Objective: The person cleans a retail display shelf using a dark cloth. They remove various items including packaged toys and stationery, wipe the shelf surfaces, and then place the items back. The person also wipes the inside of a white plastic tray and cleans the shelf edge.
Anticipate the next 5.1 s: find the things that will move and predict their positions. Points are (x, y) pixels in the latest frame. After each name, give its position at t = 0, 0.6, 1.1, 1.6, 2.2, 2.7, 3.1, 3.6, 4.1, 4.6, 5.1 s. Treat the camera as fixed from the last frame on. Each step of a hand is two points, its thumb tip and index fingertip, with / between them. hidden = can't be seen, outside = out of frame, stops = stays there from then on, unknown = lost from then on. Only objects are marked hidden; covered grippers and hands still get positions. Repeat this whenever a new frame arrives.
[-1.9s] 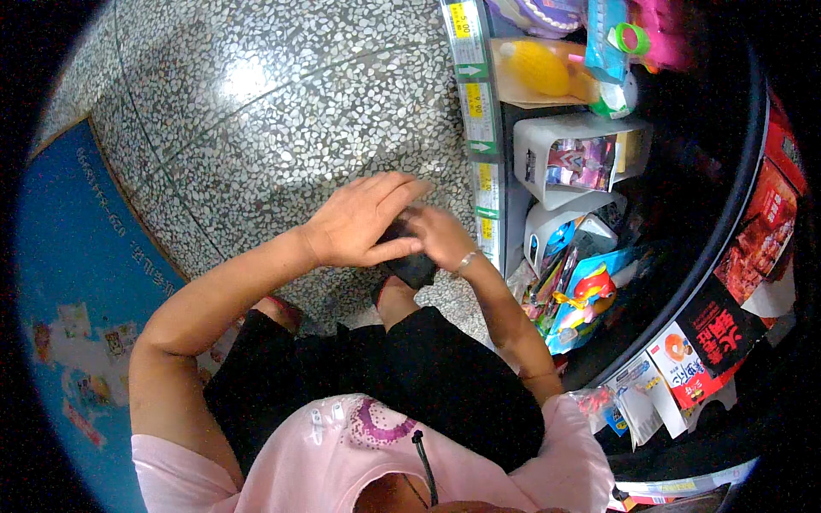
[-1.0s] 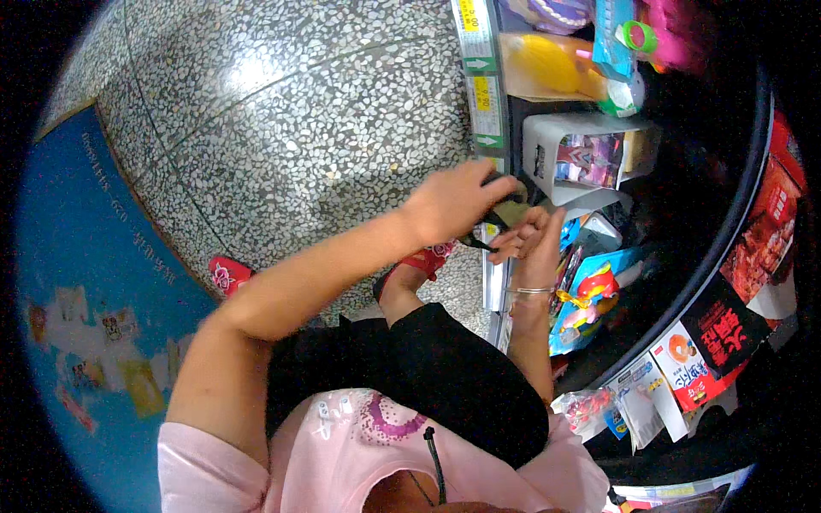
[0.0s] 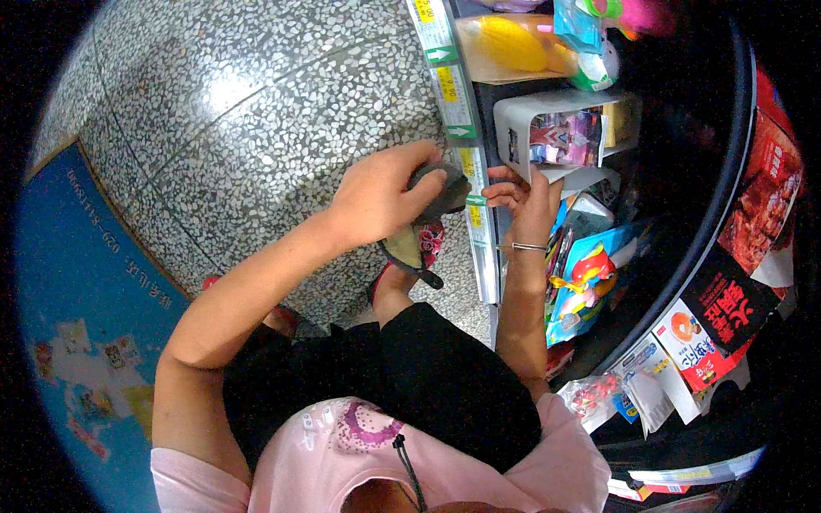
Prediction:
dark grey and olive cloth: (423, 215) (421, 215) (419, 213) (421, 220) (413, 217) (335, 119) (323, 105) (326, 109) (314, 67) (440, 122) (479, 255)
left hand: (438, 178)/(428, 170) (437, 175)/(426, 166) (434, 176)/(422, 170) (437, 187)/(423, 180) (424, 178)/(415, 170) (326, 85)/(313, 83) (308, 75)/(292, 67) (311, 78)/(296, 70) (281, 23)/(291, 30) (449, 153)/(454, 125) (468, 261)/(484, 246)
right hand: (537, 162)/(527, 156) (522, 164)/(513, 158) (517, 165)/(502, 165) (521, 159)/(509, 157) (513, 171)/(498, 177) (486, 182)/(497, 177) (490, 185)/(496, 187) (494, 189)/(499, 186) (448, 211)/(462, 191) (395, 284)/(395, 266) (421, 290)/(418, 285)

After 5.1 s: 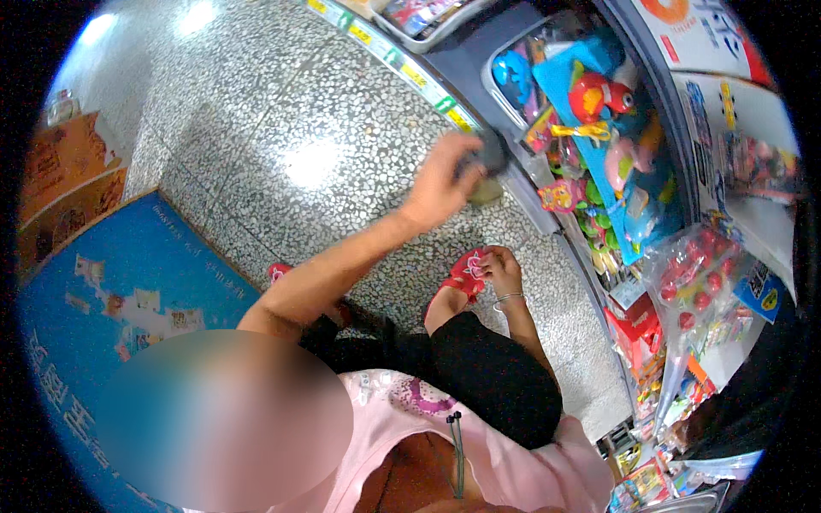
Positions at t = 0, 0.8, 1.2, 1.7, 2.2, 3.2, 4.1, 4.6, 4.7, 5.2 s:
dark grey and olive cloth: (484, 160) (469, 198) (458, 188) (452, 184) (451, 184) (452, 182) (477, 231) (463, 233) stops
blue pack of toy ducks: (611, 139) (611, 139) (611, 139) (627, 148) (639, 148) (643, 227) stops
flat box with black and white pattern: hidden hidden hidden hidden hidden hidden (576, 20) (597, 23) (602, 25) (583, 54)
left hand: (478, 172)/(481, 147) (463, 211)/(468, 191) (450, 199)/(450, 180) (436, 192)/(437, 176) (437, 192)/(437, 175) (441, 193)/(442, 178) (539, 20)/outside (554, 13)/(548, 5) (557, 18)/(551, 11) (536, 38)/(550, 11)
right hand: (488, 253)/(485, 250) (561, 237)/(542, 227) (638, 227)/(602, 207) (667, 254)/(651, 247) (676, 260)/(664, 245) (583, 278)/(570, 278) (489, 238)/(487, 222) (472, 245)/(469, 229) (471, 246)/(468, 229) (473, 239)/(471, 224)

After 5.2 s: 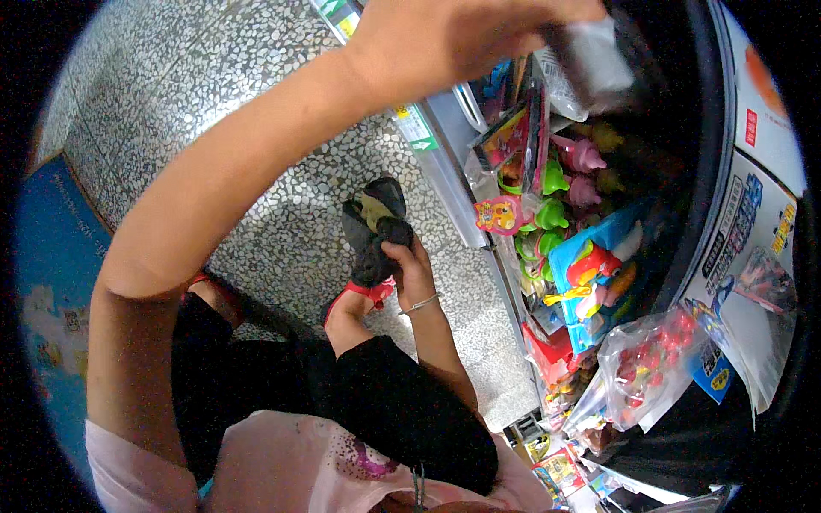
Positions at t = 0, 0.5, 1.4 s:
dark grey and olive cloth: (375, 230) (363, 238) (363, 252)
white plastic tray: (516, 96) (516, 96) (529, 68)
flat box with black and white pattern: (595, 62) (518, 102) (540, 73)
left hand: (549, 22)/outside (478, 99)/(530, 95) (495, 100)/(455, 63)
right hand: (387, 243)/(386, 223) (370, 243)/(371, 220) (368, 240)/(369, 219)

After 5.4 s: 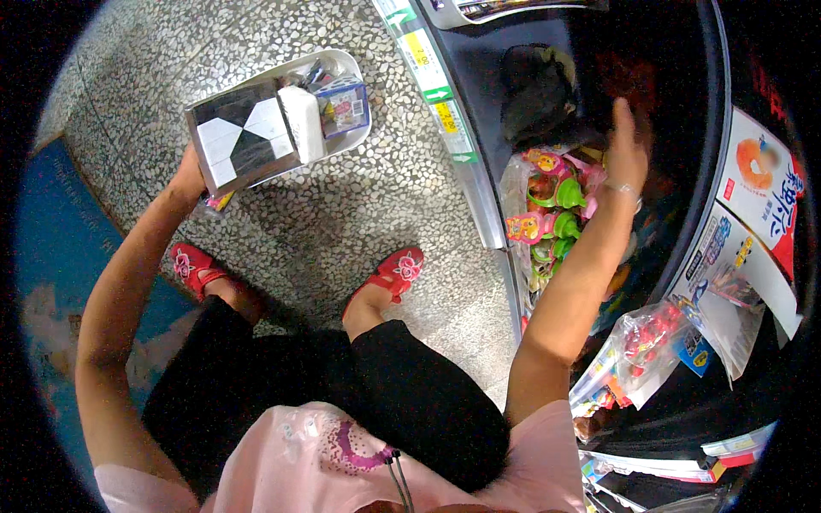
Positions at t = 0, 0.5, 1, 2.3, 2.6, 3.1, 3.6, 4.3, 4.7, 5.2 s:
dark grey and olive cloth: (536, 92) (536, 92) (536, 78) (460, 105) (463, 173) (516, 90) (516, 90) (516, 90) (493, 81) (358, 226)
white plastic tray: hidden hidden (291, 123) (309, 113) stops
flat box with black and white pattern: hidden hidden (243, 137) (264, 122) stops
small white plastic case: hidden hidden (304, 126) (326, 119) stops
small blue and clear toy box: hidden hidden (346, 113) (367, 112) stops
pink and yellow slim packets: hidden hidden (221, 207) (232, 185) (233, 184) (234, 186) (235, 193) (232, 191) (237, 186) (234, 191)
bunch of slim stationery packets: hidden hidden (318, 82) (342, 76) stops
right hand: (614, 98)/(622, 99) (619, 64)/(625, 69) (523, 118)/(538, 85) (492, 122)/(489, 85) (515, 179)/(508, 151) (601, 53)/(616, 46) (599, 49)/(612, 45) (614, 69)/(633, 72) (481, 119)/(492, 90) (366, 236)/(366, 220)

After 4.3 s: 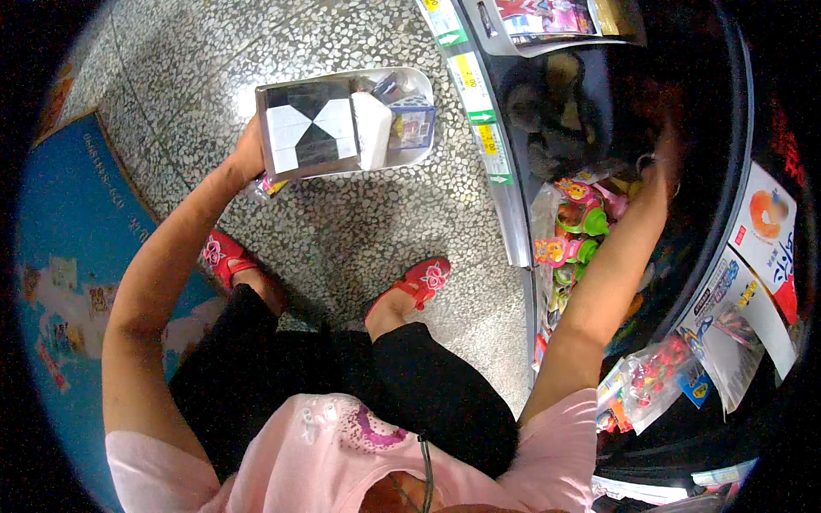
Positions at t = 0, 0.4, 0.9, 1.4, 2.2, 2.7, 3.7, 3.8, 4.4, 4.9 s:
dark grey and olive cloth: (549, 113) (532, 107) (392, 233) (396, 208) stops
flat box with black and white pattern: (309, 128) (312, 127) (310, 129) (303, 131) (327, 129) (311, 130) (250, 123) stops
small white plastic case: (372, 128) (377, 125) (373, 130) (387, 128) (387, 128) (387, 128) (362, 189) (353, 204) (327, 252) (327, 252)
small blue and clear toy box: (412, 127) (415, 125) (413, 128) (420, 128) (420, 128) (420, 128) (420, 128) (420, 128) (420, 128) (418, 160)
pink and yellow slim packets: (271, 186) (277, 181) (273, 187) (275, 172) (275, 172) (275, 172) (301, 152) (303, 153) (225, 89) (231, 86)
left hand: (297, 138)/(301, 114) (305, 139)/(308, 110) (268, 123)/(273, 117) (283, 115)/(278, 101) (300, 111)/(297, 109) (288, 114)/(282, 105) (292, 172)/(269, 123) (292, 177)/(270, 131) (237, 106)/(234, 110) (240, 106)/(220, 72)
right hand: (645, 102)/(663, 105) (519, 143)/(531, 116) (400, 243)/(401, 228) (415, 170)/(394, 183) (634, 95)/(647, 83) (600, 94)/(602, 83) (368, 207)/(393, 180) (358, 225)/(379, 195) (389, 182)/(397, 164) (393, 182)/(428, 131)

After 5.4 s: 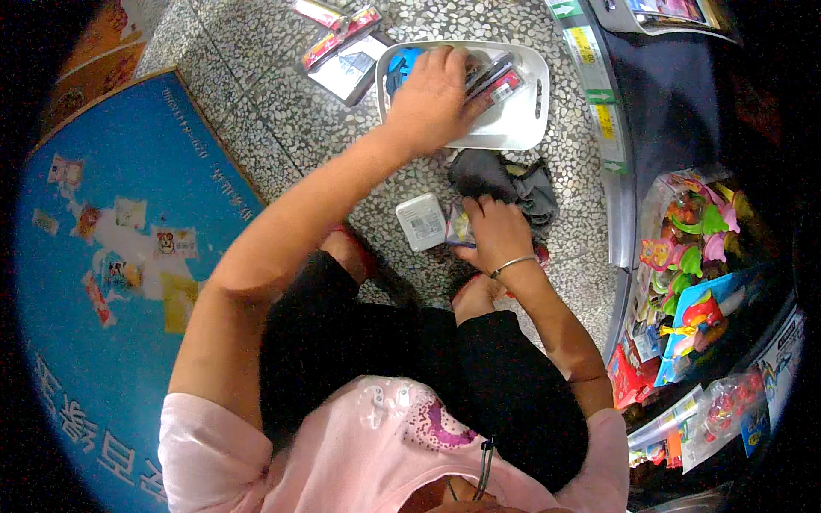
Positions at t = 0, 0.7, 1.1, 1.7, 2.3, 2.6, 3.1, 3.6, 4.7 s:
dark grey and olive cloth: (504, 183) (489, 176) (489, 177) (490, 176) (487, 175) (487, 178) (489, 179) (488, 177) (523, 185)
white plastic tray: (467, 96) (467, 96) (467, 96) (467, 96) (467, 96) (467, 96) (467, 96) (467, 96) (490, 116)
small blue and clear toy box: (462, 227) (483, 251) stops
bunch of slim stationery packets: (485, 83) (495, 81) (350, 83) (335, 90) (322, 127) stops
blue toy ball: (404, 68) (404, 68) (404, 68) (404, 68) (444, 93) (467, 95) (319, 115) (364, 117) hidden
pink packaged wristband: hidden hidden (468, 123) (468, 123) (468, 123) (476, 119) (354, 111) (361, 161) (350, 182)
left hand: (479, 101)/(469, 54) (485, 103)/(486, 55) (368, 99)/(368, 46) (335, 119)/(315, 83) (463, 123)/(450, 67) (450, 115)/(480, 77) (338, 132)/(317, 70) (375, 134)/(365, 86) (441, 136)/(439, 57)
right hand: (464, 250)/(470, 205) (503, 197)/(516, 153) (506, 197)/(516, 160) (509, 192)/(518, 158) (508, 191)/(517, 158) (509, 192)/(517, 157) (509, 190)/(516, 157) (507, 189)/(515, 162) (541, 151)/(555, 133)

